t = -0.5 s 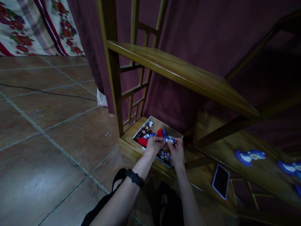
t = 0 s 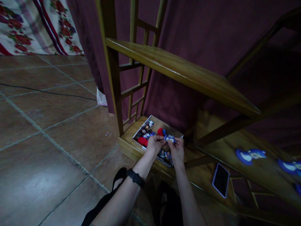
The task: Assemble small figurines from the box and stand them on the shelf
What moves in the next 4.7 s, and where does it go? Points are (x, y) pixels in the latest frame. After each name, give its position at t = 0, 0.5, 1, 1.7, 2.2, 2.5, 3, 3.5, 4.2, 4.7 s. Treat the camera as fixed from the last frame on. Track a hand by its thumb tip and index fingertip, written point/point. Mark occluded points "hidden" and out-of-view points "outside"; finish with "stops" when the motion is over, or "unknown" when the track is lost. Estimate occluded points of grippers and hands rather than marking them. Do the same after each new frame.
small purple and white figurine: (170, 139) (171, 138) (170, 139) (167, 139) (165, 142) (164, 142) (163, 137) (167, 138) (167, 140) (167, 142)
left hand: (168, 141)/(168, 140) (170, 140)/(169, 138) (169, 141)/(167, 141) (165, 141)/(163, 141) (164, 144)/(162, 144) (163, 143)/(161, 143) (161, 140)/(162, 138) (167, 137)/(166, 134) (166, 139)/(167, 138) (167, 140)/(167, 139)
right hand: (170, 141)/(174, 140) (172, 140)/(175, 139) (169, 141)/(172, 139) (166, 142)/(166, 139) (166, 144)/(165, 142) (164, 144)/(164, 141) (168, 141)/(167, 137) (172, 139)/(172, 138) (171, 139)/(169, 136) (171, 141)/(169, 138)

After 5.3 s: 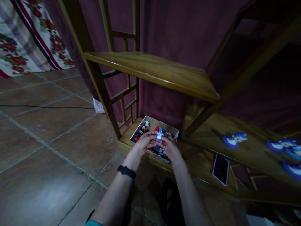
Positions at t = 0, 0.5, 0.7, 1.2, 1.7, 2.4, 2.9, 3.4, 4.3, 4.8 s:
small purple and white figurine: (159, 136) (160, 134) (160, 135) (159, 135) (161, 140) (160, 184) (166, 197) (166, 189) (167, 188) (166, 192)
left hand: (158, 136)/(159, 134) (160, 139)/(159, 134) (161, 140)/(159, 134) (159, 138)/(158, 135) (159, 144)/(158, 140) (160, 189)/(159, 182) (167, 199)/(167, 192) (165, 194)/(164, 184) (167, 193)/(161, 182) (165, 193)/(162, 186)
right hand: (162, 137)/(162, 135) (160, 137)/(161, 135) (160, 138)/(160, 136) (163, 138)/(162, 136) (165, 144)/(164, 141) (166, 193)/(164, 187) (171, 207)/(170, 198) (170, 198)/(170, 193) (168, 197)/(169, 188) (169, 203)/(168, 187)

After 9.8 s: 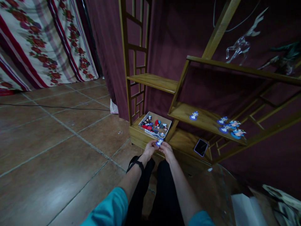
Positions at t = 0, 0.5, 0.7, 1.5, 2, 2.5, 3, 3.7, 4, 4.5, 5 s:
left hand: (159, 148)/(158, 142) (159, 148)/(157, 142) (158, 148)/(157, 141) (157, 142)/(158, 142) (157, 143)/(157, 139) (155, 141)/(157, 142) (154, 141)/(157, 143) (158, 145)/(158, 140) stops

